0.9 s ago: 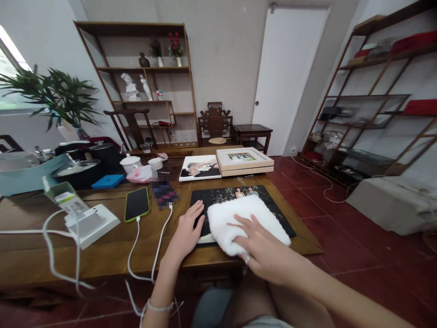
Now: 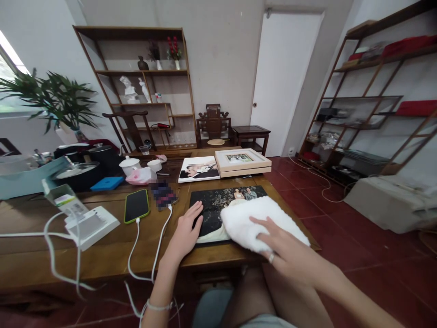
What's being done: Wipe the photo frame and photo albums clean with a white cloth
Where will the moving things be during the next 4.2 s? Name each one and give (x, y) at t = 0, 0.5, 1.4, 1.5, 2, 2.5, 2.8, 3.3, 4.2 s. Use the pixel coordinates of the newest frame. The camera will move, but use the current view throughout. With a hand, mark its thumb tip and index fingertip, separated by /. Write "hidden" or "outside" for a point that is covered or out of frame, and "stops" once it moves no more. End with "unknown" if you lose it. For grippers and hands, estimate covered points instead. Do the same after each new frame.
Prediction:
white fluffy cloth: (262, 225) (225, 215) (210, 192) (215, 191) (260, 191) (275, 223) (258, 186) (276, 224) (263, 224)
left hand: (203, 216)/(206, 206) (195, 210)/(199, 197) (205, 215)/(208, 212) (205, 215)/(209, 212) (203, 213)/(204, 205) stops
right hand: (263, 251)/(251, 248) (218, 241)/(206, 236) (202, 201)/(196, 200) (208, 201)/(201, 200) (253, 198)/(250, 201) (272, 244)/(263, 243) (250, 191)/(247, 195) (273, 245)/(265, 243) (264, 250)/(253, 248)

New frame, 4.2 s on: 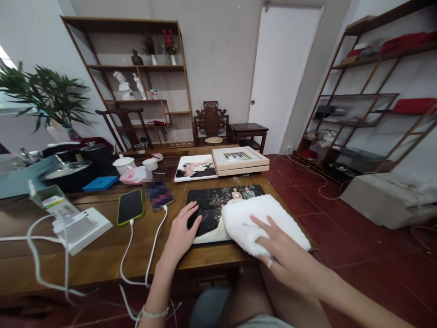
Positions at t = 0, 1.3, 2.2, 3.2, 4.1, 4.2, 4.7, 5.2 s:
white fluffy cloth: (262, 225) (237, 193) (227, 197) (257, 194) (239, 189) (223, 187) (243, 187) (277, 225)
right hand: (262, 252)/(251, 249) (227, 208)/(222, 204) (216, 212)/(209, 207) (243, 204)/(237, 202) (227, 196)/(223, 199) (211, 196)/(208, 197) (236, 195)/(230, 196) (281, 254)/(271, 255)

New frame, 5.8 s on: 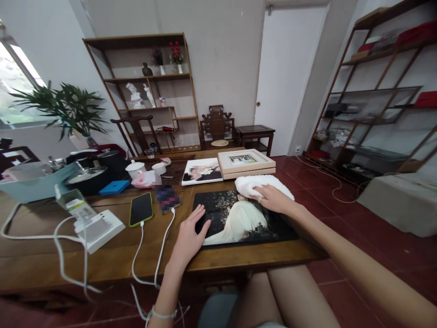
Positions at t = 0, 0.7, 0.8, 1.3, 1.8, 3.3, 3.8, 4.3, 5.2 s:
white fluffy cloth: (264, 189) (268, 206) (261, 193) (272, 236) (249, 191) (233, 200) (246, 231) (263, 192) (245, 196)
right hand: (256, 197)/(252, 198) (264, 222)/(256, 219) (254, 204)/(249, 204) (269, 266)/(252, 260) (241, 204)/(235, 201) (223, 214)/(216, 210) (243, 260)/(228, 257) (251, 197)/(246, 197) (231, 203)/(228, 207)

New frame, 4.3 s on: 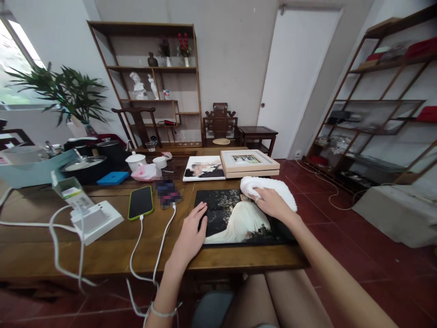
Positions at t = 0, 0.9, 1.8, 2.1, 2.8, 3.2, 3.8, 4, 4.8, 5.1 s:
white fluffy cloth: (268, 193) (249, 196) (273, 207) (284, 238) (286, 223) (276, 203) (295, 240) (280, 217) (282, 235) (261, 192)
right hand: (255, 197)/(249, 197) (235, 202)/(231, 205) (269, 225)/(262, 224) (289, 268)/(273, 263) (286, 247)/(276, 246) (269, 215)/(263, 214) (298, 272)/(283, 269) (278, 237)/(269, 236) (285, 266)/(271, 264) (251, 203)/(246, 200)

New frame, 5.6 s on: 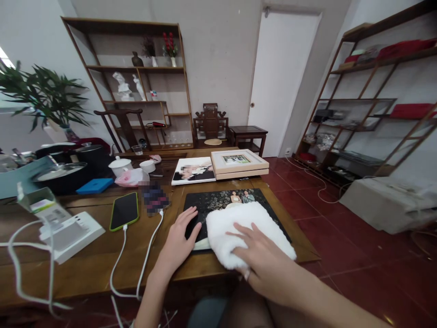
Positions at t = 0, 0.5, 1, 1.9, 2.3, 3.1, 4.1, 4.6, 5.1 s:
white fluffy cloth: (247, 234) (242, 200) (242, 207) (224, 195) (232, 230) (218, 214) (207, 194) (259, 188) (274, 227)
left hand: (200, 223)/(200, 213) (198, 222)/(200, 212) (195, 221)/(201, 213) (194, 222)/(200, 213) (193, 221)/(199, 211) (184, 216)/(188, 199) (199, 221)/(205, 216) (199, 221)/(203, 215) (200, 220)/(200, 210)
right hand: (241, 264)/(228, 258) (233, 221)/(225, 215) (235, 224)/(227, 220) (211, 207)/(207, 204) (221, 256)/(211, 250) (208, 241)/(200, 235) (197, 203)/(193, 204) (248, 191)/(245, 195) (272, 248)/(267, 251)

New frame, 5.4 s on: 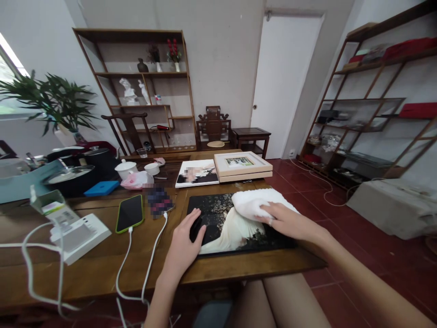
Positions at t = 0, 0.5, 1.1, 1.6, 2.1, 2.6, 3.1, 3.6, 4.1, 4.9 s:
white fluffy cloth: (264, 205) (271, 216) (260, 195) (287, 243) (253, 195) (277, 254) (252, 200) (253, 231) (243, 216) (238, 202)
right hand: (258, 217)/(259, 222) (266, 234)/(260, 235) (252, 203)/(248, 207) (294, 273)/(276, 269) (244, 205)/(239, 204) (286, 297)/(268, 295) (241, 212)/(235, 210) (250, 258)/(237, 255) (235, 237)/(224, 232) (230, 219)/(223, 215)

